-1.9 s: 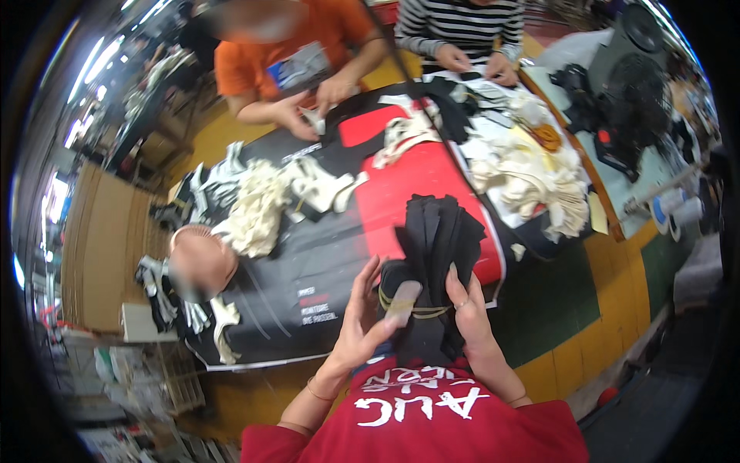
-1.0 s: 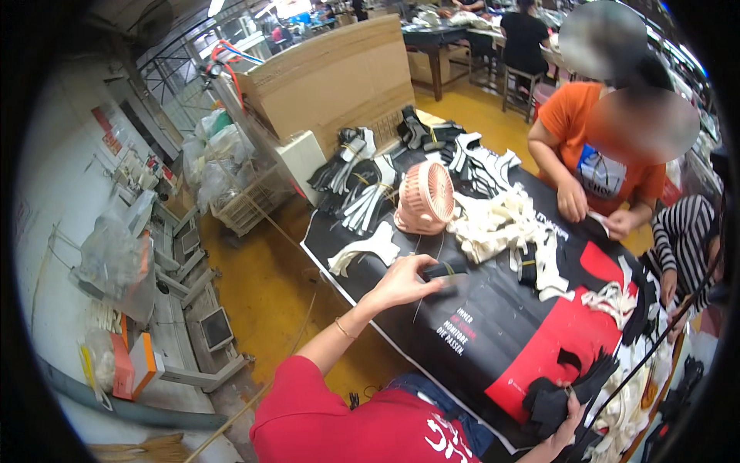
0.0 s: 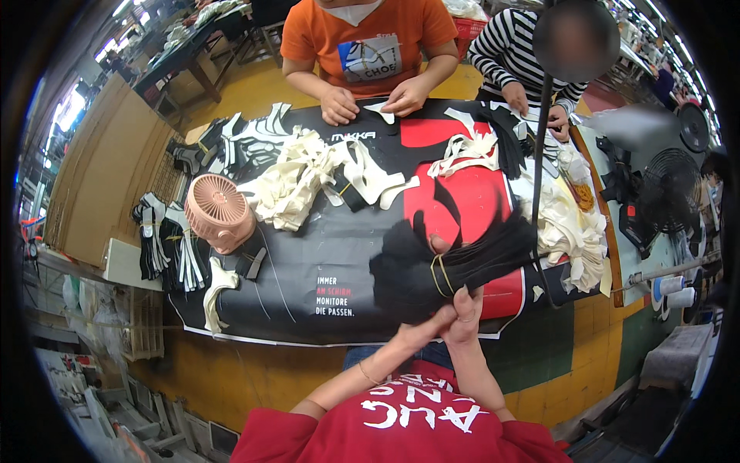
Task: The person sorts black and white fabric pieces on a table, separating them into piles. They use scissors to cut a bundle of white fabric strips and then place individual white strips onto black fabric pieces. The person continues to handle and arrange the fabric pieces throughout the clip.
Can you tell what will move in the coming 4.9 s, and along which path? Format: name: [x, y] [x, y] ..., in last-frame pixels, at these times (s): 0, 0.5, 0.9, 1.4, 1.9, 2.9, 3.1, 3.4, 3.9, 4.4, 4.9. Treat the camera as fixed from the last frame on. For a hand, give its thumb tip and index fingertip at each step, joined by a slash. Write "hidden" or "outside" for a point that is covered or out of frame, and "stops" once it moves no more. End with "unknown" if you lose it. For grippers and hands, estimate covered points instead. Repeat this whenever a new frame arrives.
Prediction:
thick stack of black fabric pieces: [439, 266] [372, 239] [401, 284] [399, 285] [396, 290] [318, 311] [251, 280] [317, 288] [353, 275] [380, 273] [384, 271]
yellow rubber band: [441, 275] [381, 248] [402, 295] [400, 305] [399, 315] hidden hidden hidden hidden hidden hidden
left hand: [451, 312]/[445, 284] [353, 262]/[384, 242] [386, 274]/[409, 270] [386, 285]/[403, 265] [403, 292]/[407, 273] [268, 252]/[311, 240] [204, 256]/[248, 233] [312, 307]/[322, 267] [381, 273]/[378, 268] [404, 280]/[399, 243] [390, 288]/[380, 249]
right hand: [457, 292]/[456, 246] [442, 352]/[441, 341] [420, 301]/[423, 284] [418, 312]/[424, 294] [404, 329]/[414, 310] [440, 311]/[466, 312] [466, 295]/[471, 287] [506, 265]/[503, 249] [521, 269]/[524, 257] [429, 278]/[435, 259] [415, 284]/[428, 260]

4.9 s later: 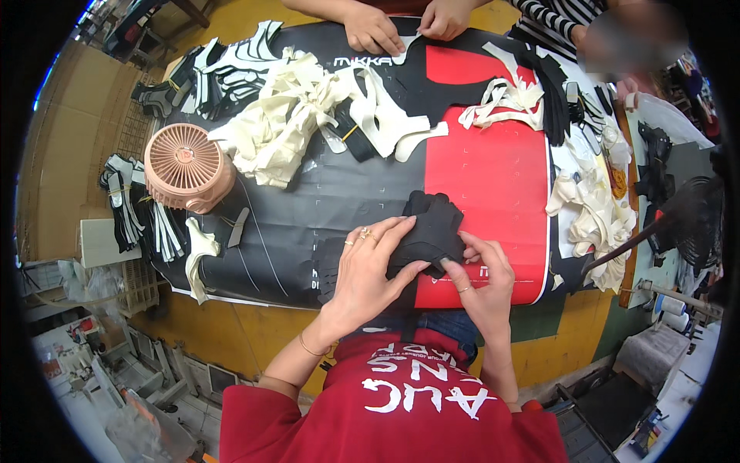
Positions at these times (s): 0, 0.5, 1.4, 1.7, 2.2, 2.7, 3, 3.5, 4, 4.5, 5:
thick stack of black fabric pieces: [410, 245] [415, 242] [413, 251] [404, 268] [407, 261] [405, 283] [405, 282] [410, 283] [407, 272] [409, 287] [406, 298]
left hand: [416, 266]/[409, 220] [415, 269]/[407, 221] [410, 279]/[418, 272] [412, 269]/[410, 241] [392, 266]/[412, 232] [413, 263]/[403, 257] [414, 261]/[403, 260] [410, 259]/[408, 236] [395, 263]/[408, 234] [415, 256]/[409, 244] [418, 267]/[402, 274]
right hand: [446, 264]/[464, 236] [448, 280]/[454, 276] [469, 249]/[460, 240] [451, 298]/[444, 309] [440, 265]/[451, 221] [448, 320]/[444, 285] [443, 252]/[455, 226] [435, 295]/[442, 286] [446, 225]/[456, 200] [441, 313]/[436, 295] [421, 249]/[459, 204]

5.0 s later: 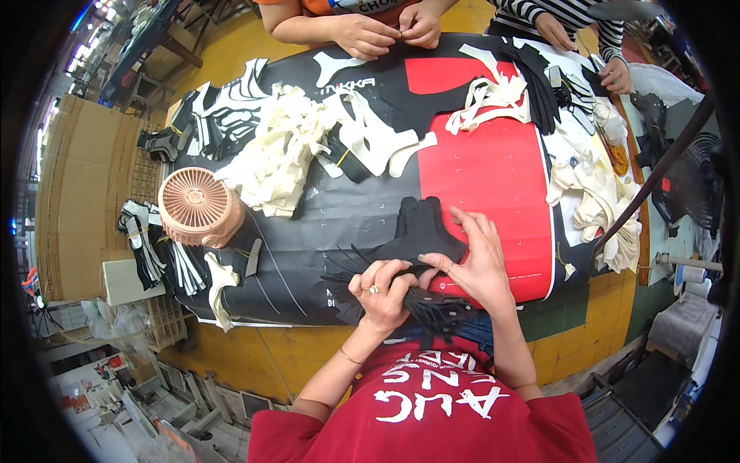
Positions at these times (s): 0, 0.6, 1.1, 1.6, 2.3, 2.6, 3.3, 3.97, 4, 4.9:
thick stack of black fabric pieces: [419, 307] [294, 397] [279, 406] [397, 275] [467, 251] [435, 297] [410, 289] [360, 279] [359, 280] [332, 294]
thin stack of black fabric pieces: [416, 237] [379, 262] [385, 203] [376, 171] [382, 169] stops
left hand: [426, 276]/[411, 284] [305, 331]/[291, 349] [284, 342]/[276, 364] [386, 299]/[372, 275] [450, 273]/[453, 233] [416, 342]/[419, 298] [431, 322]/[447, 312] [378, 284]/[390, 265] [377, 287]/[386, 263] [341, 292]/[356, 266]
right hand: [427, 257]/[458, 209] [402, 271]/[427, 238] [408, 206]/[436, 183] [400, 161]/[437, 135] [480, 268]/[503, 217] [443, 311]/[456, 253] [452, 300]/[460, 278] [542, 227]/[552, 217] [546, 223]/[561, 212] [377, 300]/[382, 283]

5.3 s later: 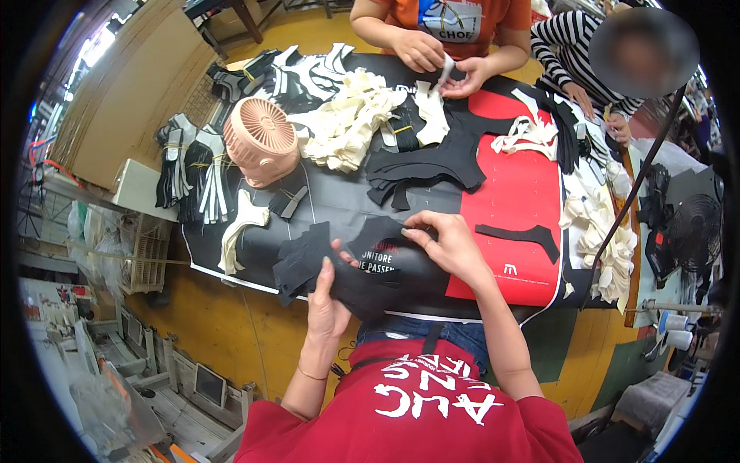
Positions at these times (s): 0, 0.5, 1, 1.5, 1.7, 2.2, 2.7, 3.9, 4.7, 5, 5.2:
thick stack of black fabric pieces: [324, 269] [377, 279] [417, 266] [428, 275] [413, 266] [390, 253] [321, 271] [381, 260] [402, 259] [420, 264] [404, 267]
curved black fabric piece: [384, 229] [404, 220] [404, 220] [404, 220] [404, 220] [404, 220] hidden hidden hidden hidden hidden
curved black fabric piece: hidden hidden hidden [470, 285] [471, 288] [529, 238] [529, 238] [529, 238] hidden hidden hidden
curved black fabric piece: hidden hidden hidden hidden hidden hidden [387, 225] [405, 223] stops
curved black fabric piece: hidden hidden hidden hidden hidden hidden hidden [504, 259] [534, 244] stops
left hand: [322, 263]/[337, 244] [377, 282]/[398, 254] [444, 281]/[447, 268] [436, 277]/[447, 280] [419, 260]/[441, 271] [404, 265]/[426, 252] [312, 269]/[330, 240] [389, 251]/[408, 249] [416, 265]/[431, 256] [435, 283]/[449, 277] [425, 284]/[444, 270]
right hand: [410, 229]/[413, 220] [473, 245]/[489, 225] [477, 288]/[479, 274] [473, 286]/[484, 261] [501, 277]/[504, 266] [540, 259]/[554, 251] [409, 236]/[413, 227] [531, 257]/[532, 240] [552, 259]/[581, 254] [468, 293]/[477, 275] [465, 278]/[472, 273]

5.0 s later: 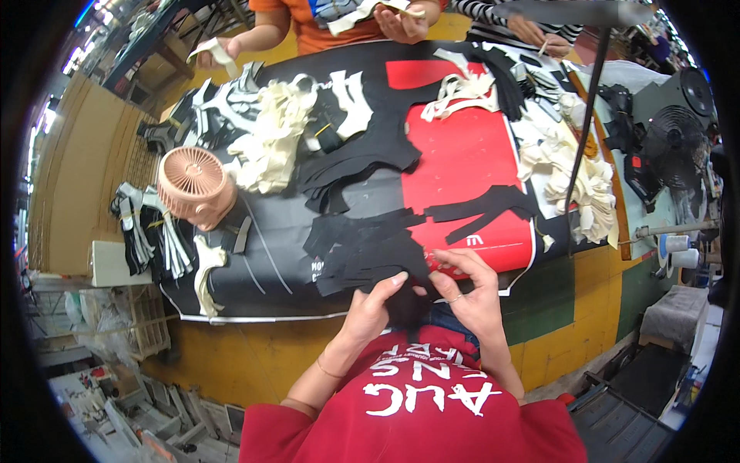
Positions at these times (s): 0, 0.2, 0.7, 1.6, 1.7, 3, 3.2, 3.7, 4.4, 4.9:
thick stack of black fabric pieces: [376, 262] [360, 268] [327, 294] [346, 271] [354, 268] [312, 288] [351, 275] [367, 278] [357, 267] [361, 269]
curved black fabric piece: hidden [406, 258] [338, 222] [350, 223] [350, 223] hidden hidden hidden hidden hidden
curved black fabric piece: hidden hidden hidden hidden hidden hidden hidden [402, 296] [490, 207] [490, 207]
left hand: [395, 277]/[411, 266] [385, 281]/[403, 260] [319, 293]/[360, 273] [339, 265]/[380, 255] [361, 268]/[398, 264] [294, 294]/[337, 256] [356, 290]/[394, 265] [365, 286]/[409, 285] [349, 268]/[395, 245] [390, 302]/[400, 265]
right hand: [433, 278]/[438, 256] [423, 265]/[430, 257] [357, 215]/[367, 190] [503, 210]/[515, 196] [453, 243]/[458, 221] [352, 243]/[354, 215] [374, 297]/[382, 242] [431, 278]/[441, 270] [449, 267]/[464, 240] [391, 290]/[402, 257]

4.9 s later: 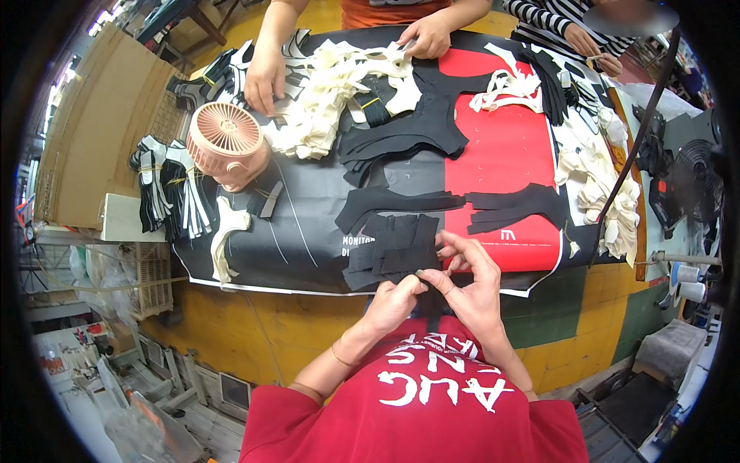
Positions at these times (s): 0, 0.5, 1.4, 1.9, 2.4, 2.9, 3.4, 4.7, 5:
thick stack of black fabric pieces: [393, 249] [322, 257] [402, 260] [390, 262] [329, 238] [415, 247] [350, 265] [362, 252] [396, 253]
curved black fabric piece: hidden [404, 250] [385, 201] [385, 201] [385, 201] [385, 201] [385, 201] hidden hidden
curved black fabric piece: hidden hidden [430, 249] [420, 256] [533, 204] [526, 203] [526, 203] hidden hidden
curved black fabric piece: hidden hidden hidden hidden hidden hidden [388, 248] [528, 208] [528, 208]
left hand: [417, 286]/[430, 250] [335, 265]/[330, 223] [401, 245]/[447, 261] [384, 243]/[425, 256] [301, 218]/[333, 215] [400, 250]/[450, 254] [372, 253]/[389, 244] [338, 243]/[390, 224] [406, 245]/[440, 237]
right hand: [424, 274]/[440, 241] [418, 260]/[423, 236] [447, 264]/[458, 237] [438, 271]/[441, 247] [558, 221]/[564, 213] [459, 266]/[477, 224] [401, 257]/[410, 251] [558, 228]/[587, 217] [445, 270]/[457, 247]

